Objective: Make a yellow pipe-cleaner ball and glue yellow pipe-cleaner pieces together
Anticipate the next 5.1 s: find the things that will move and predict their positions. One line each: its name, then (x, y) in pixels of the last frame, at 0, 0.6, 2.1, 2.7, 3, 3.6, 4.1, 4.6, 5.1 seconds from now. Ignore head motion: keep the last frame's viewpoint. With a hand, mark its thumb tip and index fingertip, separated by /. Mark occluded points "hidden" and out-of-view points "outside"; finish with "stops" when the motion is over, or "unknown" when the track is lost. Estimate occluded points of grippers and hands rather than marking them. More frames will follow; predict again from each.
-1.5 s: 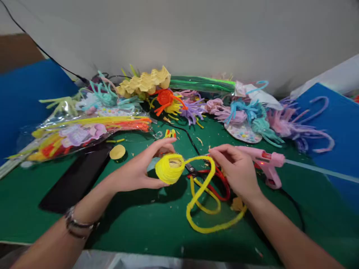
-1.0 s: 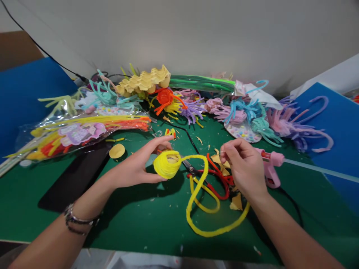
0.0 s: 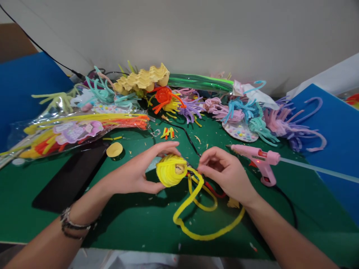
yellow pipe-cleaner ball with loose tail: (172, 170) (174, 170) (167, 160) (164, 155) (171, 163) (173, 166) (171, 162) (164, 149) (163, 150)
left hand: (164, 180)/(180, 144) (168, 182)/(181, 147) (166, 170)/(170, 131) (161, 166)/(165, 130) (166, 172)/(175, 140) (168, 175)/(180, 149) (165, 172)/(175, 145) (161, 158)/(167, 132) (160, 162)/(164, 132)
right hand: (196, 168)/(199, 166) (186, 178)/(184, 177) (209, 157)/(210, 169) (211, 152)/(205, 151) (211, 156)/(201, 161) (204, 151)/(198, 161) (206, 152)/(202, 155) (212, 148)/(207, 147) (208, 146)/(200, 138)

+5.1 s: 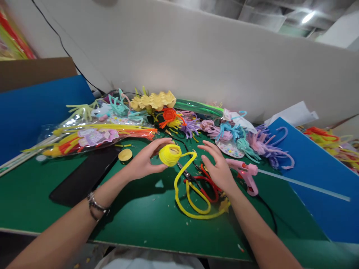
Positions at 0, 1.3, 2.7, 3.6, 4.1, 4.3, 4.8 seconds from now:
yellow pipe-cleaner ball with loose tail: (171, 155) (175, 163) (172, 160) (173, 161) (174, 162) (173, 160) (175, 167)
left hand: (168, 164)/(173, 141) (172, 171)/(178, 146) (167, 167)/(176, 147) (168, 167)/(176, 148) (168, 170)/(178, 145) (171, 168)/(177, 151) (177, 179)/(173, 160)
right hand: (204, 155)/(198, 149) (202, 160)/(198, 161) (201, 159)/(198, 151) (200, 163)/(202, 153) (193, 157)/(190, 147) (185, 155)/(182, 146) (189, 144)/(183, 142)

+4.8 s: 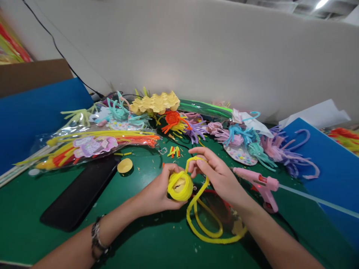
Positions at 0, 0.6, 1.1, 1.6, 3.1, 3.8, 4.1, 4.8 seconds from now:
yellow pipe-cleaner ball with loose tail: (180, 186) (181, 186) (185, 184) (179, 176) (177, 176) (177, 175) (176, 173) (182, 184)
pink hot glue gun: (260, 182) (260, 182) (260, 182) (260, 182) (237, 170) (234, 173) (268, 170) (251, 173)
left hand: (184, 199)/(178, 176) (183, 201)/(185, 169) (185, 198)/(189, 174) (182, 186)/(181, 166) (183, 187)/(180, 164) (183, 187)/(178, 163) (182, 185)/(178, 162) (188, 197)/(184, 174)
right hand: (197, 160)/(190, 156) (198, 162)/(195, 162) (216, 169)/(210, 152) (262, 196)/(278, 193) (226, 179)/(225, 177) (221, 177)/(229, 177) (242, 173)/(252, 181) (234, 187)/(232, 187)

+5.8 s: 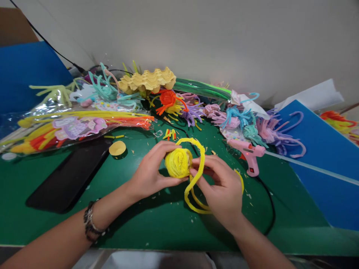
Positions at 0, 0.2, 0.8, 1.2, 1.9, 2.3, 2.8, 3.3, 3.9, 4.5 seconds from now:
yellow pipe-cleaner ball with loose tail: (179, 163) (178, 163) (178, 165) (179, 165) (178, 162) (174, 157) (172, 155) stops
left hand: (186, 175)/(181, 154) (187, 175)/(182, 153) (184, 174)/(182, 153) (186, 175)/(183, 154) (187, 174)/(180, 152) (182, 169)/(176, 148) (180, 166)/(175, 145) stops
right hand: (194, 171)/(190, 166) (194, 170)/(189, 169) (190, 171)/(191, 168) (192, 171)/(189, 172) (202, 161)/(202, 163) (216, 156)/(220, 160) (220, 159)/(215, 161) (225, 166)/(231, 171) (262, 148)/(253, 156) (272, 149)/(257, 151)

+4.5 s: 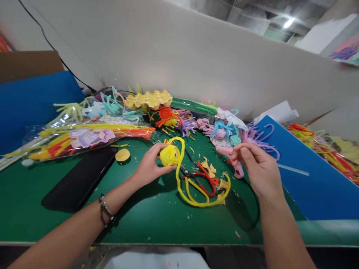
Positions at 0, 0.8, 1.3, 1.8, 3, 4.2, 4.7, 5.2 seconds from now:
right hand: (239, 148)/(232, 151) (221, 151)/(223, 154) (216, 153)/(216, 155) (211, 152)/(209, 153) (199, 152)/(197, 154) (198, 154)/(203, 159) unknown

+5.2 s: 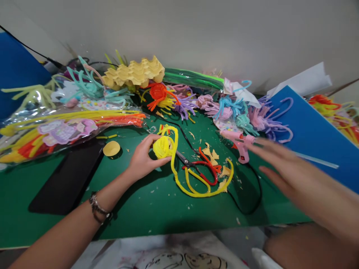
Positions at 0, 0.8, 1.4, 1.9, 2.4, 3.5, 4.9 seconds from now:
yellow pipe-cleaner ball with loose tail: (163, 148) (168, 152) (168, 155) (169, 159) stops
pink hot glue gun: (240, 140) (240, 134) (216, 149) (223, 149) (223, 150) (224, 148) (221, 151)
left hand: (170, 155)/(164, 141) (172, 161)/(170, 144) (171, 164)/(170, 135) (175, 170)/(172, 132) (177, 175)/(174, 135) stops
right hand: (259, 160)/(253, 146) (242, 142)/(241, 140) (195, 162)/(209, 159) (212, 160)/(221, 160) (213, 161)/(220, 159) (223, 163)/(222, 157) (222, 164)/(220, 156)

